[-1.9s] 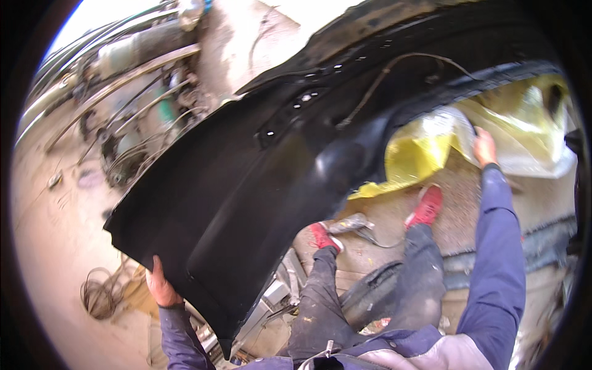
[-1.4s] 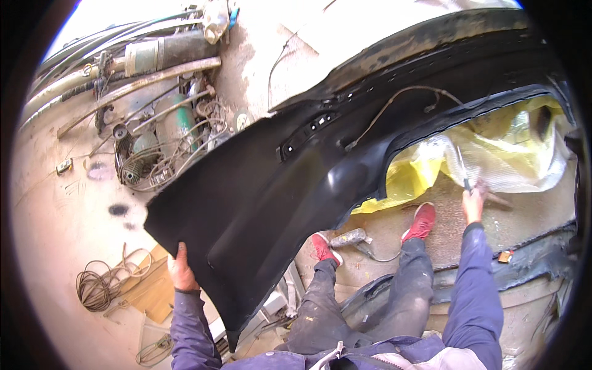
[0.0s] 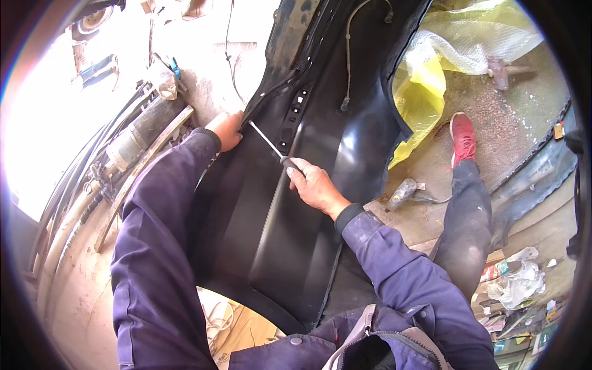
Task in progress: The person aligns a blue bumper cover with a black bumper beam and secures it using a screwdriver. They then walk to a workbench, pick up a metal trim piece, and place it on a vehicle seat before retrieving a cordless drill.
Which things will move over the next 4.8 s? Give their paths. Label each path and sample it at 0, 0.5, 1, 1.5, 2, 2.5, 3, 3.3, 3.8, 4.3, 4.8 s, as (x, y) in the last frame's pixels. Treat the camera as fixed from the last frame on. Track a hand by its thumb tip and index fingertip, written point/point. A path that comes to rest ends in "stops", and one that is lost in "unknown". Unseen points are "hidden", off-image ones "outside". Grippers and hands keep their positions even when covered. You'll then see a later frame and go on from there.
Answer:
black and blue bumper cover: (320, 134) (317, 133) (318, 133) (319, 131) (317, 132) (317, 131) (320, 118) (312, 147) (312, 147) (325, 123) (325, 136)
screwdriver with black and green handle: (281, 157) (278, 165) (275, 167) (274, 169) (274, 169) (266, 170) (283, 140) (280, 126) (262, 119) (292, 142) (287, 166)
left hand: (240, 135)/(238, 121) (244, 139)/(242, 128) (244, 140)/(244, 131) (243, 141)/(246, 133) (243, 141)/(248, 132) (245, 142)/(251, 132) (249, 140)/(254, 131) (251, 141)/(253, 133) (259, 143)/(258, 137) stops
right hand: (290, 171)/(289, 162) (287, 177)/(283, 174) (283, 180)/(281, 178) (282, 182)/(278, 178) (281, 183)/(277, 179) (271, 178)/(265, 181) (291, 141)/(296, 154) (282, 127)/(297, 126) (266, 98)/(264, 93) (305, 148)/(307, 146) (293, 182)/(298, 169)

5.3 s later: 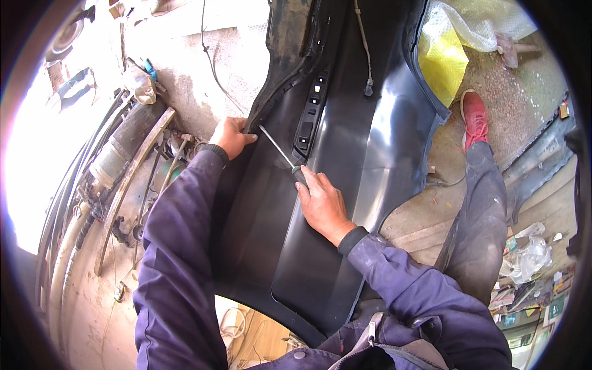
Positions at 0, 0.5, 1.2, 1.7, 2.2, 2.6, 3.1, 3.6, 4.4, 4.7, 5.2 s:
black and blue bumper cover: (339, 124) (339, 123) (341, 123) (363, 94) (274, 17) stops
screwdriver with black and green handle: (292, 166) (286, 168) (299, 155) (343, 198) (562, 236) (510, 296) (489, 336) outside (300, 340) (314, 326) (302, 336)
left hand: (255, 138)/(257, 130) (255, 139)/(257, 131) (258, 139)/(260, 132) (267, 135)/(258, 128) (187, 270)/(175, 233) (236, 284)/(232, 274) (331, 297)/(330, 288) (269, 277)/(268, 269) (192, 253)/(192, 240) (161, 219)/(166, 205) (113, 149)/(122, 131)
right hand: (301, 186)/(305, 169) (290, 176)/(289, 182) (307, 160)/(309, 176) (357, 205)/(351, 216) (557, 238)/(549, 249) (502, 294)/(497, 300) (478, 336)/(481, 332) outside (284, 331)/(301, 339) (294, 319)/(310, 323) (282, 325)/(296, 328)

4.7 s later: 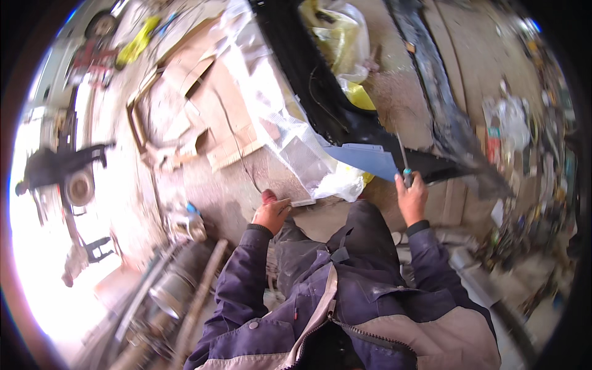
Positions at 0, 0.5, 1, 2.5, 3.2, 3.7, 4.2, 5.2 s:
black and blue bumper cover: (310, 79) (310, 79) (310, 79) (314, 100) (313, 95) (311, 92) (313, 96) (314, 98)
left hand: (288, 210)/(288, 202) (253, 160)/(255, 155) (299, 146)/(301, 140) (316, 140)/(315, 139) (318, 134)/(309, 133) (319, 133)/(319, 131) (322, 138)/(321, 135) (321, 142)/(323, 140)

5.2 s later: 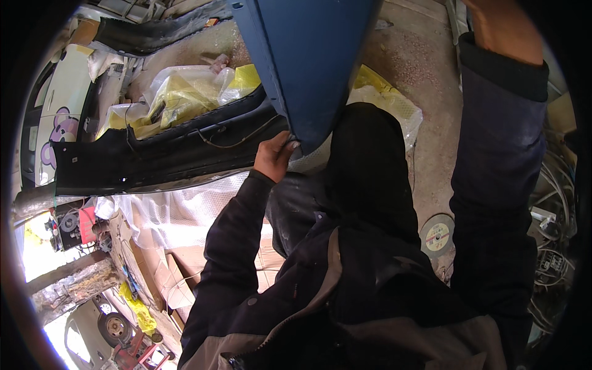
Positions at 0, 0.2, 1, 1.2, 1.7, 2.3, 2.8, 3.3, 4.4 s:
black and blue bumper cover: (227, 141) (222, 142) (245, 120) (258, 117) (265, 116) (279, 123) (286, 121) hidden (286, 122)
screwdriver with black and green handle: hidden hidden hidden hidden hidden (323, 98) (347, 111) stops
left hand: (295, 144)/(294, 140) (298, 142)/(297, 136) (319, 163)/(316, 149) (319, 171)/(315, 152) (314, 173)/(312, 158) stops

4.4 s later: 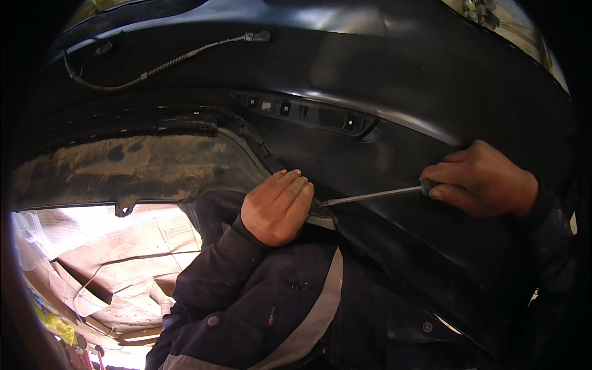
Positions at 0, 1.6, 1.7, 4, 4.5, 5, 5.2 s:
black and blue bumper cover: (252, 79) (253, 81) (254, 81) (183, 155) (172, 152) (174, 160) (175, 156)
screwdriver with black and green handle: (414, 189) (404, 180) (404, 181) hidden hidden hidden (482, 269)
left hand: (300, 196)/(307, 185) (300, 199)/(304, 190) (300, 199)/(304, 190) (295, 167)/(282, 138) (271, 161)/(248, 119) (264, 163)/(254, 128) (273, 158)/(254, 124)
right hand: (438, 197)/(431, 182) (427, 183)/(417, 165) (427, 184)/(417, 166) unknown

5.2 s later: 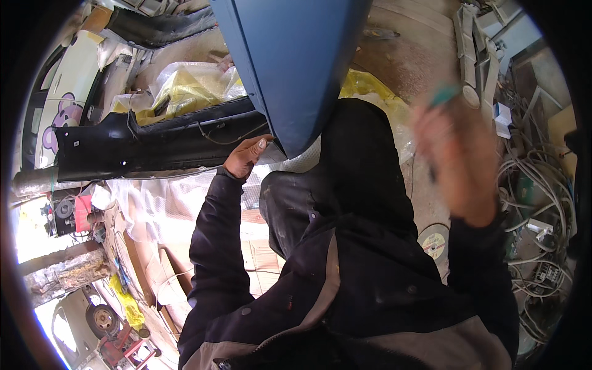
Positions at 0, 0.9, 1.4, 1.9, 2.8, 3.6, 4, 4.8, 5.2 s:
screwdriver with black and green handle: (442, 104) (331, 182) (319, 198) (320, 200) (320, 203) (318, 201) (320, 198) (320, 199) (317, 184)
left hand: (262, 139)/(273, 139) (267, 152)/(278, 143) (270, 153)/(283, 142) (272, 151)/(281, 139) (292, 157)/(292, 146) (292, 159)/(293, 144) (286, 158)/(289, 144) (286, 155)/(286, 141) (288, 153)/(288, 139)
right hand: (419, 127)/(414, 117) (336, 193)/(349, 193) (324, 201)/(321, 220) (329, 194)/(317, 217) (326, 199)/(320, 223) (330, 196)/(315, 219) (334, 193)/(319, 216) (326, 216)/(321, 188) (338, 213)/(328, 189)

